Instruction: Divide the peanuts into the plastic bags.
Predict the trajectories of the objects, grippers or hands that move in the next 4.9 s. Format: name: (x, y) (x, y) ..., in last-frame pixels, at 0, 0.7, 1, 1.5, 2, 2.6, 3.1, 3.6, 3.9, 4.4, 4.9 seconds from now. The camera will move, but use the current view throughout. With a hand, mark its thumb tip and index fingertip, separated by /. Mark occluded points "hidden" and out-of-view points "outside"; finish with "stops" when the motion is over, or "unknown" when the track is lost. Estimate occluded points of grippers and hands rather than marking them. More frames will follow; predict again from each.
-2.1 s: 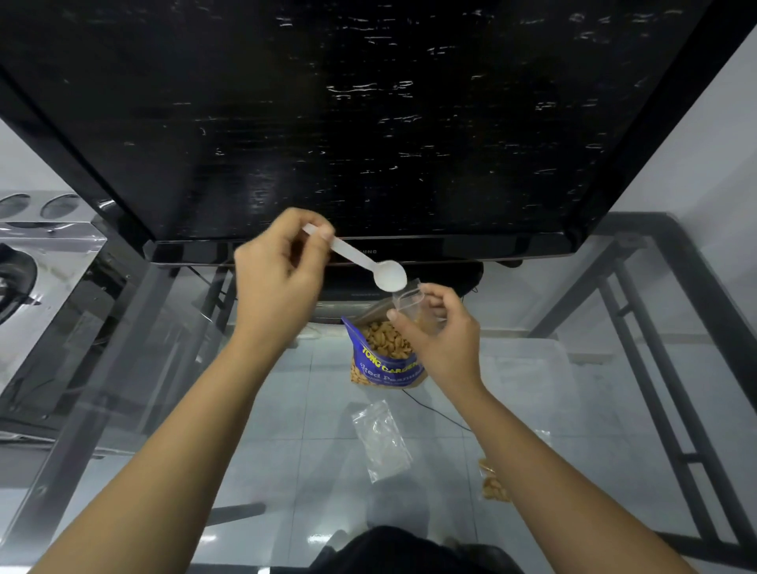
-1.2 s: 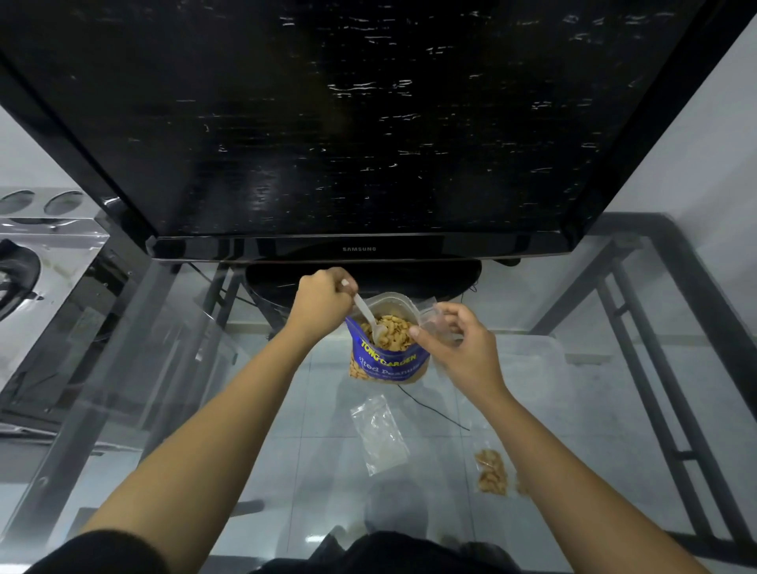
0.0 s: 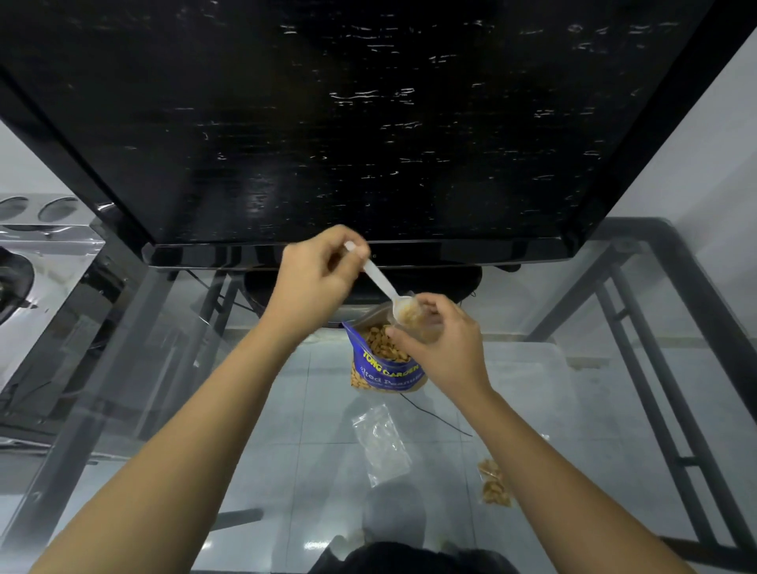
white plastic spoon: (381, 281) (373, 335) (366, 333) stops
small clear zip bag: (416, 320) (452, 351) (468, 380) (469, 462) (472, 475) (465, 475) stops
small clear zip bag: (382, 444) (382, 444) (382, 444) (382, 444) (382, 444) (380, 441) (373, 443) (375, 438) (428, 455) (424, 430) (415, 393)
left hand: (362, 248)/(368, 257) (358, 315)/(333, 286) (454, 401)/(446, 374) (461, 475)/(461, 469) (451, 473)/(425, 469) (370, 425)/(362, 396) (366, 419)/(369, 416) (366, 406)/(371, 397) (362, 432)/(361, 423) (376, 395)/(385, 394) (397, 387)/(404, 367)
right hand: (388, 328)/(412, 300) (433, 329)/(462, 339) (452, 354)/(481, 363) (479, 429)/(477, 424) (476, 443)/(478, 426) (390, 456)/(405, 424) (380, 449)/(400, 430) (381, 445)/(389, 434) (429, 429)/(420, 422) (437, 411)/(421, 407) (422, 378)/(412, 368)

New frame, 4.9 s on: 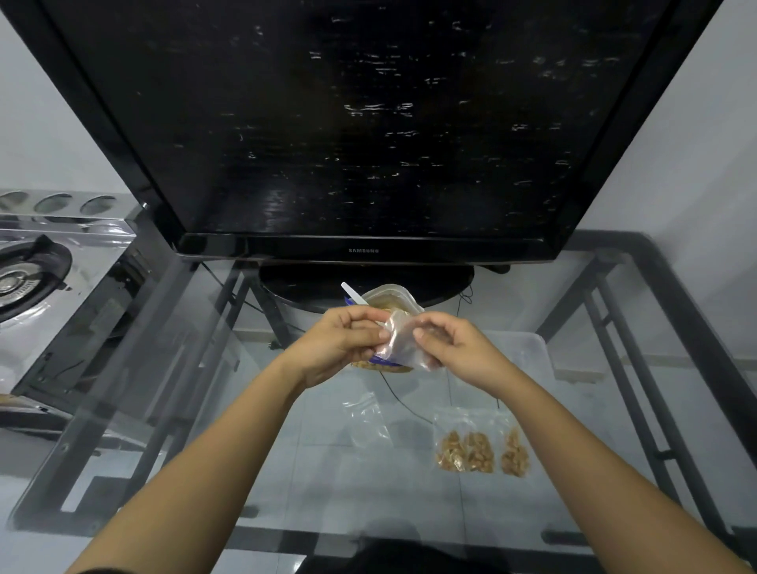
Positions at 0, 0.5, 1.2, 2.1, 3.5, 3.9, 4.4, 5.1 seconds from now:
white plastic spoon: (356, 296) (356, 296) hidden (371, 309) (382, 305) (360, 298) (378, 248) (363, 304)
small clear zip bag: (403, 338) (413, 310) (406, 297) (435, 291) (430, 297) (430, 292) (399, 268) (425, 287)
left hand: (389, 340)/(396, 324) (389, 303)/(394, 299) (363, 289)/(370, 290) (357, 284)/(347, 286) (350, 286)/(360, 290) (322, 282)/(331, 281) (365, 223)/(369, 233) (350, 274)/(354, 281)
right hand: (411, 333)/(402, 324) (419, 310)/(426, 268) (433, 298)/(440, 255) (409, 311)/(420, 294) (414, 329)/(423, 306) (411, 321)/(427, 299) (383, 294)/(401, 275) (406, 307)/(421, 296)

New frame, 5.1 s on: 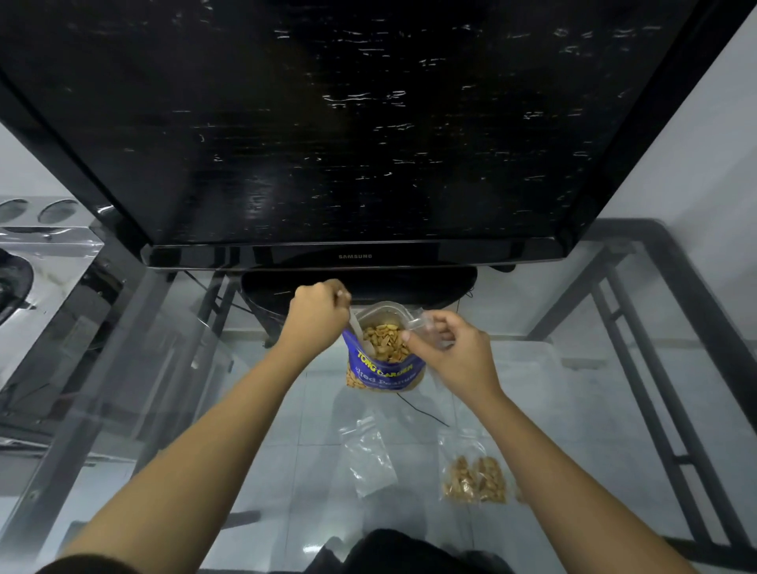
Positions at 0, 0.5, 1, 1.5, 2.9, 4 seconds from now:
white plastic spoon: (357, 328) (361, 331) (363, 324) (363, 282) (346, 321) (346, 321)
small clear zip bag: (431, 331) (432, 335) (437, 330) (407, 322) (429, 385) (428, 473)
left hand: (340, 294)/(346, 300) (338, 304)/(347, 311) (318, 302)/(329, 305) (337, 248)/(347, 261) (420, 404)/(419, 393) (361, 438)/(351, 429)
right hand: (406, 333)/(422, 318) (410, 335)/(426, 316) (412, 335)/(430, 314) (381, 328)/(401, 302) (424, 359)/(435, 348) (415, 435)/(417, 418)

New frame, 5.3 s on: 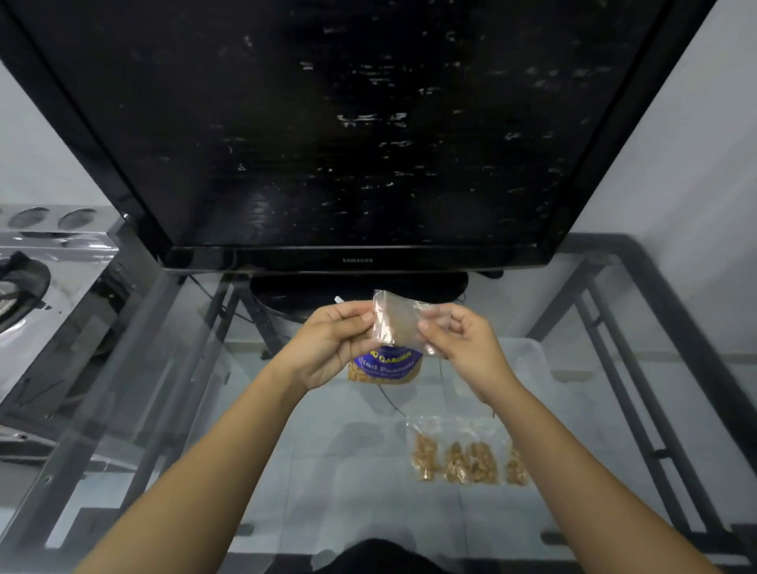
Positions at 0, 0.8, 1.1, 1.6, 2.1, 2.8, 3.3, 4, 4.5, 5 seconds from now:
white plastic spoon: (341, 302) (341, 302) (341, 302) (357, 313) (373, 323) (377, 322) (363, 318) (370, 278) (360, 234) (362, 311)
small clear zip bag: (402, 322) (406, 305) (408, 307) (409, 309) (436, 312) (438, 327) (447, 324) (410, 314) (412, 304) (425, 323)
left hand: (371, 319)/(388, 309) (365, 299)/(375, 299) (368, 301)/(378, 300) (384, 297)/(391, 293) (368, 296)/(364, 301) (353, 295)/(357, 305) (330, 294)/(336, 302) (348, 238)/(353, 249) (332, 190)/(338, 200) (349, 281)/(351, 286)
right hand: (418, 322)/(419, 316) (432, 304)/(438, 273) (415, 315)/(431, 257) (391, 322)/(402, 289) (419, 316)/(432, 301) (420, 330)/(430, 313) (426, 329)/(441, 309) (387, 321)/(405, 299) (394, 305)/(414, 287) (404, 326)/(418, 314)

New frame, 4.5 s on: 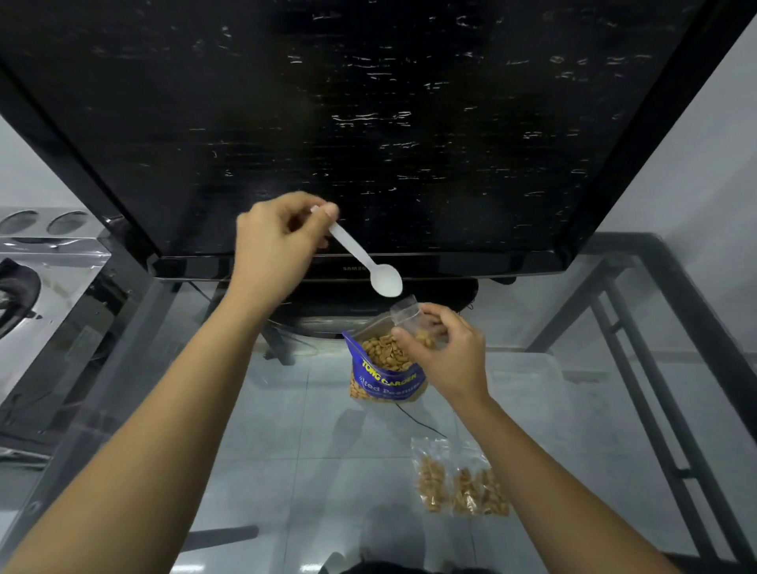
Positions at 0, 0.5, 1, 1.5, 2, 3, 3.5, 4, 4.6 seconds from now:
white plastic spoon: (358, 252) (363, 329) (366, 344) (369, 344) (357, 336) (379, 288) (354, 275) (366, 348) (370, 344)
small clear zip bag: (418, 325) (432, 346) (435, 347) (438, 347) (443, 341) (392, 334) (420, 337) (424, 397) (409, 469)
left hand: (325, 205)/(332, 216) (348, 300)/(350, 303) (345, 315)/(351, 324) (345, 312)/(351, 320) (323, 308)/(330, 318) (375, 249)/(379, 256) (335, 234)/(341, 239) (350, 317)/(350, 321) (342, 316)/(343, 318)
right hand: (398, 330)/(420, 307) (409, 351)/(424, 336) (414, 351)/(426, 338) (416, 351)/(426, 338) (421, 348)/(437, 328) (400, 328)/(399, 315) (436, 314)/(423, 312) (436, 381)/(425, 383) (420, 437)/(428, 413)

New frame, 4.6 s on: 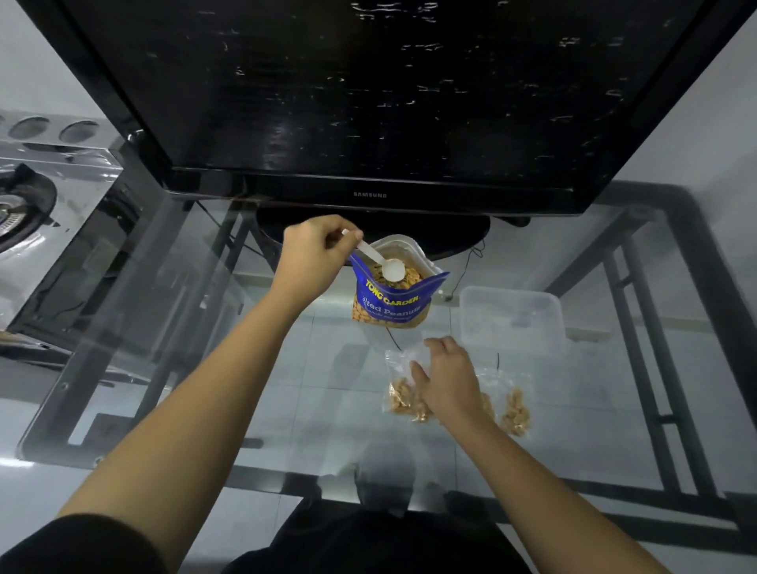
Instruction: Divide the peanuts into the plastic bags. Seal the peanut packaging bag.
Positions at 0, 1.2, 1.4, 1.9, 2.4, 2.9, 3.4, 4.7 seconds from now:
white plastic spoon: (374, 254) (322, 342) stops
left hand: (349, 226)/(350, 229) (330, 279)/(323, 247) (359, 268)/(365, 229) (349, 261)/(354, 255) (406, 273)/(405, 263) (422, 270)/(420, 271) (414, 269)/(412, 265) (363, 265)/(366, 258)
right hand: (416, 355)/(426, 335) (431, 281)/(433, 255) (423, 285)/(430, 259) (435, 276)/(436, 274) (433, 274)/(435, 275) (433, 274)/(432, 278) (433, 272)/(434, 274) (383, 265)/(389, 258)

